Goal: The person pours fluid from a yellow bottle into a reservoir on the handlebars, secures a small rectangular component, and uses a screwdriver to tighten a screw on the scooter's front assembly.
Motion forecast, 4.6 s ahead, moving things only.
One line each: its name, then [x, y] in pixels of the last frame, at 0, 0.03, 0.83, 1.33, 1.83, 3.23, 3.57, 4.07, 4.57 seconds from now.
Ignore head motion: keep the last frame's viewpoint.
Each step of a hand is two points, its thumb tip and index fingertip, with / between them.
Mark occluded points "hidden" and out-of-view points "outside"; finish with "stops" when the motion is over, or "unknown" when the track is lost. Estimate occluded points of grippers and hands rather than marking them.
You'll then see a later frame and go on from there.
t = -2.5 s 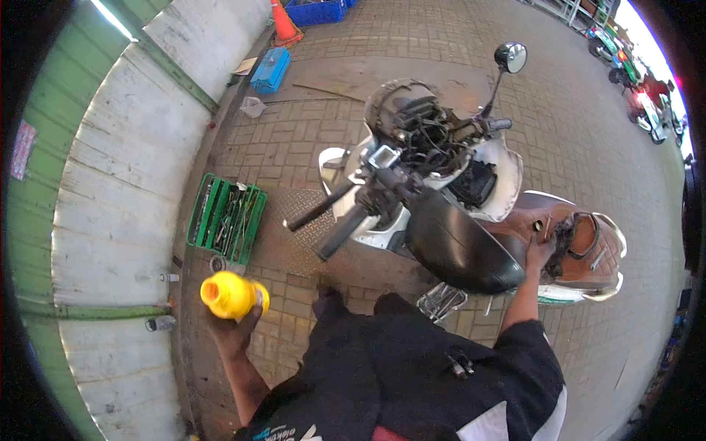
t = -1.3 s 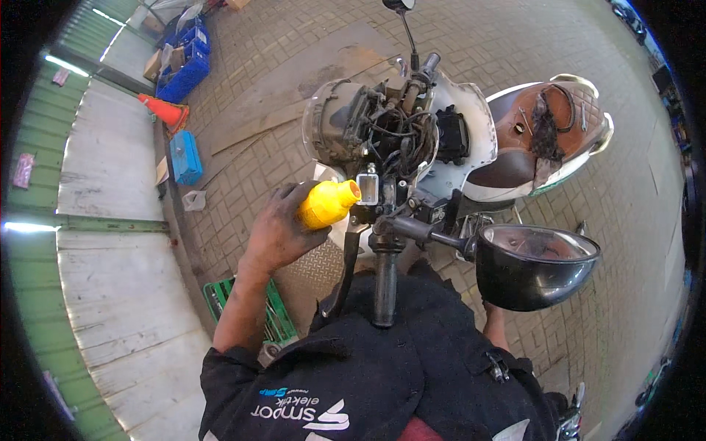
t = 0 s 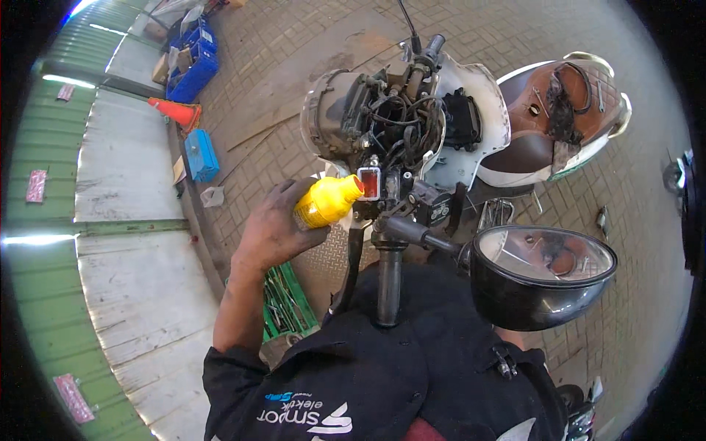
yellow plastic bottle: [327, 202] [327, 202] [328, 201] [330, 197] [305, 236] [309, 265] [379, 272] [489, 275] [524, 244]
scooter handlebar assembly with headlight and mirrors: [402, 132] [402, 132] [402, 132] [402, 132] [379, 137] [398, 133] stops
left hand: [322, 230]/[313, 181] [321, 230]/[312, 181] [323, 228]/[315, 179] [344, 221]/[323, 181] [326, 247]/[304, 225] [324, 274]/[311, 254] [380, 283]/[379, 258] [480, 290]/[479, 257] [378, 319]/[369, 310]
right hand: [500, 289]/[503, 289] [500, 289]/[503, 289] [501, 284]/[504, 283] [492, 254]/[493, 252] [417, 259]/[361, 261] [434, 240]/[393, 238] [412, 282]/[419, 258] [487, 292]/[493, 258] [515, 247]/[526, 246]

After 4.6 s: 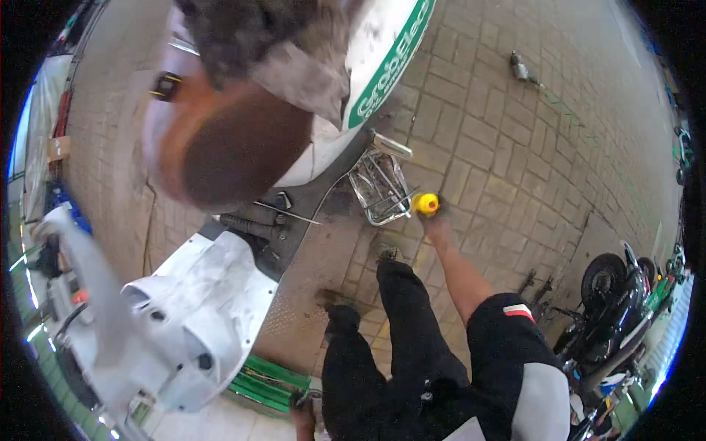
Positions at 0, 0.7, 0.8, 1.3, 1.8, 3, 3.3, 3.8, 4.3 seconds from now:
yellow plastic bottle: [427, 204] [434, 162] [434, 162] [434, 162] [434, 162] [434, 162] [434, 162] [434, 162] hidden
left hand: [309, 399]/[300, 392] [323, 416]/[312, 408] [313, 411]/[302, 403] [336, 413]/[329, 410] [335, 408]/[336, 404] [283, 419]/[281, 414] outside outside outside
right hand: [419, 212]/[435, 197] [424, 174]/[432, 168] [425, 207]/[438, 199] [336, 188]/[339, 174] outside unknown

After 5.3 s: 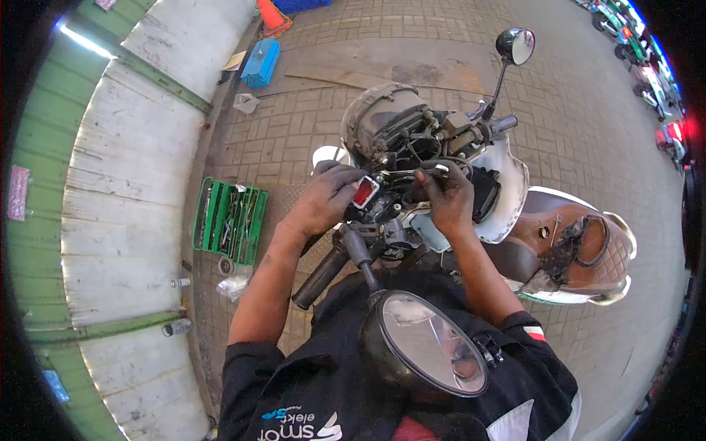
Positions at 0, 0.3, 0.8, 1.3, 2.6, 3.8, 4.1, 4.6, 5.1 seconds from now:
silver combination wrench: [413, 172] [398, 153] [409, 159] [413, 187] [414, 182] [411, 170] [416, 178] [413, 177] [389, 144]
right hand: [419, 175]/[424, 166] [403, 155]/[411, 138] [410, 162]/[423, 152] [421, 195]/[428, 188] [422, 187]/[428, 182] [418, 170]/[428, 167] [424, 179]/[432, 179] [421, 180]/[425, 174] [390, 146]/[399, 126]

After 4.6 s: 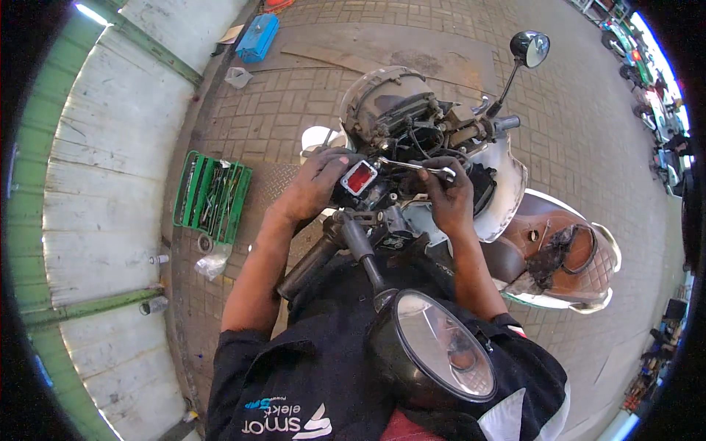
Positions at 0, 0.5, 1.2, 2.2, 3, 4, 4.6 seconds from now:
silver combination wrench: [415, 166] [397, 129] [429, 136] [439, 173] [408, 172] [393, 167] [384, 159]
left hand: [343, 158]/[355, 157] [344, 162]/[351, 158] [338, 160]/[348, 155] [341, 158]/[352, 156] [348, 159]/[355, 156] [351, 166]/[362, 161] [352, 179]/[364, 165]
right hand: [422, 170]/[426, 165] [394, 131]/[405, 112] [398, 130]/[411, 116] [422, 173]/[425, 169] [449, 118]/[444, 146] [436, 102]/[434, 134] [427, 96]/[428, 127]

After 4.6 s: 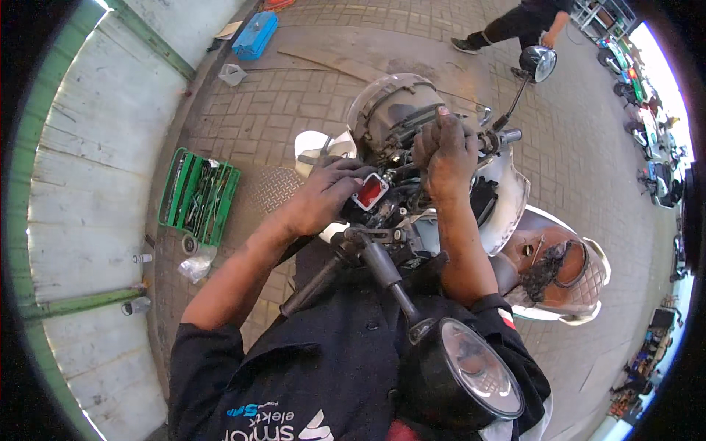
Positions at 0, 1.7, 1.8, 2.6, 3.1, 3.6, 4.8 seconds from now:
silver combination wrench: [409, 171] [584, 245] [585, 257] [586, 286] [582, 291] stops
scooter handlebar assembly with headlight and mirrors: [417, 158] [416, 160] [416, 160] [416, 160] [416, 160] [419, 184] [418, 181]
left hand: [356, 188]/[368, 173] [280, 180]/[286, 155] [266, 182]/[271, 156] [247, 234]/[248, 228] [269, 237]/[269, 234] [244, 271]/[241, 275] [263, 214]/[260, 221]
right hand: [443, 106]/[442, 139] [568, 194]/[565, 196] [576, 211]/[577, 216] [584, 302]/[580, 300] [467, 274]/[474, 264] [327, 281]/[334, 278] [357, 319]/[376, 298]

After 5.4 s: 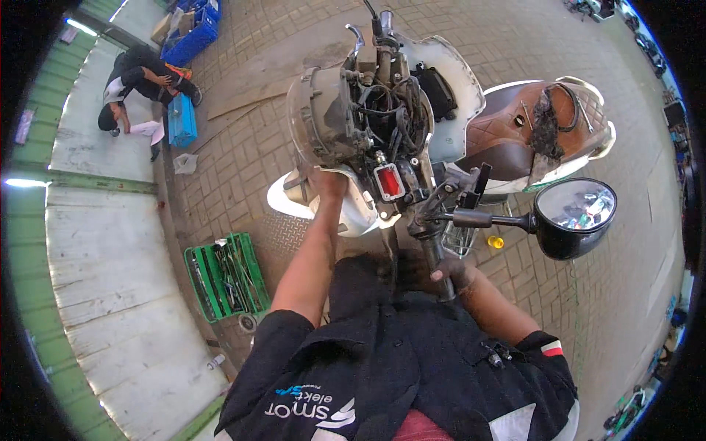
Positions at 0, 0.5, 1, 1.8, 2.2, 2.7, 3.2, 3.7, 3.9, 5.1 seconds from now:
black brake lever: [393, 262] [394, 262] [392, 271] [400, 272] [391, 271] [398, 276] [393, 272] [399, 273] [392, 267] [393, 276]
left hand: [332, 159]/[324, 148] [336, 158]/[327, 149] [337, 154]/[330, 149] [334, 156]/[325, 148] [336, 159]/[325, 149] [333, 159]/[325, 149] [339, 158]/[334, 150] [336, 156]/[333, 146] [340, 152]/[339, 150] [339, 157]/[331, 151]
right hand: [431, 277]/[400, 253] [427, 272]/[407, 262] [430, 270]/[400, 252] [422, 263]/[415, 263] [435, 259]/[405, 263] [428, 269]/[398, 265] [429, 250]/[391, 253] [422, 254]/[400, 254] [428, 245]/[405, 253] [424, 255]/[393, 258]

